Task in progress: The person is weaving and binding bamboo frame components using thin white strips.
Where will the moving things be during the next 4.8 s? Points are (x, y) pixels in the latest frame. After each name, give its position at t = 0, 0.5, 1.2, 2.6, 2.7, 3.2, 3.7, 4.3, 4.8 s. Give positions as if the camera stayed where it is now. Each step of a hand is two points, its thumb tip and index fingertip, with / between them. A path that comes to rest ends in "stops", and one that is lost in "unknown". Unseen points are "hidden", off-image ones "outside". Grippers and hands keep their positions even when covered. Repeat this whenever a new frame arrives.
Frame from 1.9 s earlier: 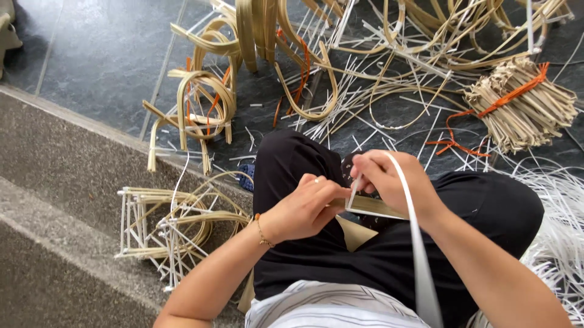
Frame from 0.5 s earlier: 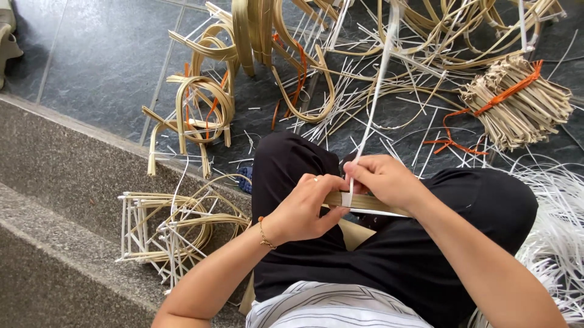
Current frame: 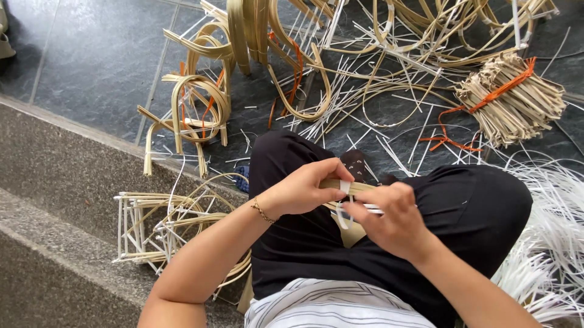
bound double bamboo arch frame: (358, 193) (366, 201) (334, 139) (373, 153) (380, 154) (377, 152) (396, 159) (367, 143) (373, 155)
thin white binding strip: (345, 208) (364, 135) (353, 182) (369, 171) (360, 175) (371, 173) (398, 194) (393, 180) (395, 186)
left hand: (343, 195)/(349, 183) (345, 210)/(350, 188) (328, 177)/(338, 179) (342, 184)/(351, 190) (343, 183)/(353, 189) (346, 183)/(353, 190) (351, 183)/(358, 193) stops
right hand: (356, 207)/(350, 206) (350, 168)/(350, 184) (381, 184)/(373, 190) (357, 191)/(356, 178) (355, 191)/(354, 180) (364, 183)/(367, 175) (359, 221)/(347, 215) (360, 217)/(347, 210) (356, 222)/(350, 219)

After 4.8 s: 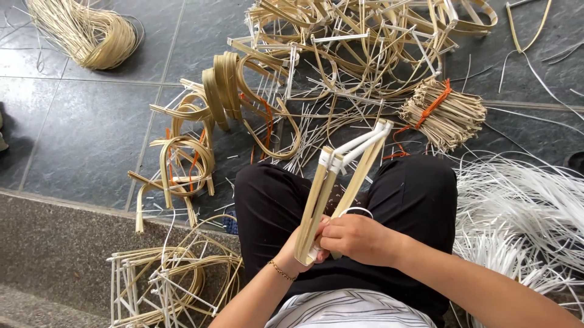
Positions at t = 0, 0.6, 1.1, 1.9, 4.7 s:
bound double bamboo arch frame: (336, 187) (318, 164) (324, 155) (274, 187) hidden
thin white binding strip: (356, 210) (325, 220) (381, 245) (406, 254) hidden
left hand: (323, 220)/(331, 225) (316, 199)/(321, 204) (346, 192)/(355, 196) (344, 198)/(345, 199) (197, 265)/(197, 265)
right hand: (331, 248)/(325, 246) (337, 252)/(339, 252) (466, 314)/(467, 307) outside (479, 239)/(470, 244)

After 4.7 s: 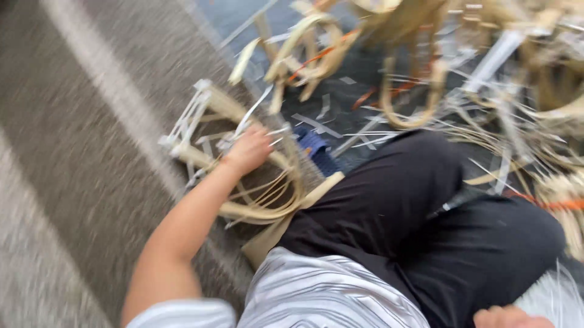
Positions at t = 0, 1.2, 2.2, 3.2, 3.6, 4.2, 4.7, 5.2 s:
bamboo arch with white crossbar: hidden (203, 203) (443, 212) (504, 258) (506, 263) (583, 295) (437, 229) (428, 220)
bamboo arch with white crossbar: hidden (211, 196) (447, 208) (470, 230) (485, 177) (450, 191) (437, 219) (431, 216)
left hand: (265, 152)/(263, 152) (163, 144)/(165, 138) (397, 196)/(402, 173) (438, 182)/(449, 170) (416, 196)/(427, 192) (413, 167)/(423, 143) (404, 202)/(406, 176) (392, 193)/(399, 170)
right hand: outside (504, 296)/(496, 288) (475, 257)/(498, 240) (530, 297)/(546, 279) (537, 304)/(550, 290) (583, 321)/outside (477, 268)/(493, 251) (463, 259)/(479, 241)

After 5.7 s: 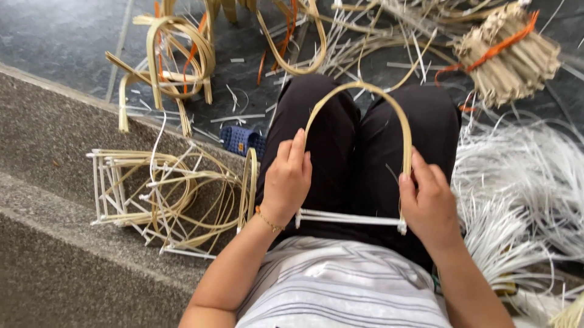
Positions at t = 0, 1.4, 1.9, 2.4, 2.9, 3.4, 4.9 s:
bamboo arch with white crossbar: (354, 157) (359, 149) (427, 145) (394, 131) (358, 156) (362, 155) (365, 203)
left hand: (308, 153)/(302, 129) (310, 144)/(305, 120) (343, 180)/(316, 138) (307, 175)/(313, 147) (306, 166)/(299, 140) (306, 168)/(302, 142) (348, 182)/(352, 172)
right hand: (404, 176)/(411, 148) (406, 175)/(417, 143) (437, 215)/(456, 178) (429, 193)/(469, 153) (406, 184)/(415, 159) (410, 183)/(419, 156) (412, 206)/(408, 187)

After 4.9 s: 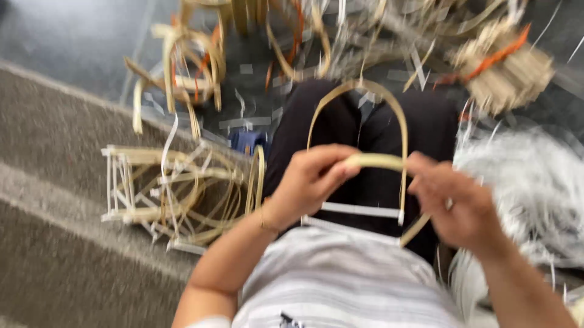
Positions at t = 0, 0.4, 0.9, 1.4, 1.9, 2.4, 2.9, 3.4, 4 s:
bamboo arch with white crossbar: (370, 187) (371, 182) (392, 144) (369, 131) (366, 136) (369, 138) (399, 160) (357, 144) (359, 144)
bamboo arch with white crossbar: (357, 150) (357, 150) (357, 150) (369, 130) (369, 131) (369, 134) (367, 126) (356, 139) (357, 139)
left hand: (354, 165)/(358, 156) (349, 160)/(355, 151) (324, 177)/(326, 147) (314, 156)/(309, 129) (313, 163)/(309, 136) (314, 164)/(310, 135) (306, 188)/(296, 167) (309, 159)/(302, 135) (310, 155)/(303, 131)
right hand: (416, 191)/(413, 171) (409, 196)/(405, 162) (438, 188)/(456, 150) (417, 153)/(426, 126) (417, 156)/(425, 130) (419, 159)/(427, 130) (447, 194)/(467, 176) (408, 161)/(415, 132) (411, 157)/(417, 128)

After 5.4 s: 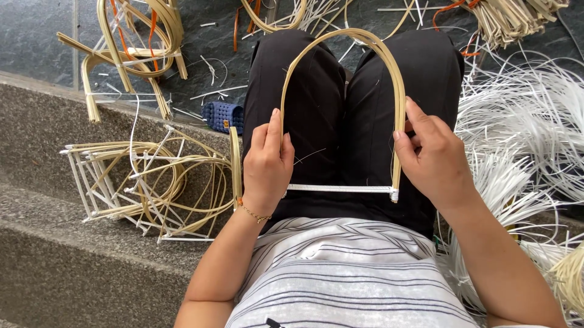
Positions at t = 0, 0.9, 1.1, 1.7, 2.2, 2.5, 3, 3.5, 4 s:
bamboo arch with white crossbar: (343, 114) (345, 120) (344, 120) (350, 129) (369, 116) (367, 123) (349, 135) (352, 138) (359, 135)
bamboo arch with white crossbar: (341, 112) (342, 118) (339, 119) (343, 127) (364, 112) (366, 114) (348, 124) (350, 129) (360, 125)
left hand: (287, 136)/(276, 110) (286, 135)/(276, 110) (286, 138)/(274, 114) (285, 151)/(275, 124) (290, 145)/(291, 123) (305, 123)/(305, 104) (292, 134)/(294, 113) (301, 128)/(308, 106) (327, 140)/(340, 114)
right hand: (397, 134)/(405, 100) (399, 147)/(395, 122) (398, 147)/(395, 124) (400, 164)/(403, 140) (418, 150)/(426, 132) (409, 134)/(419, 123) (392, 145)/(402, 120) (395, 147)/(391, 141) (419, 121)/(394, 117)

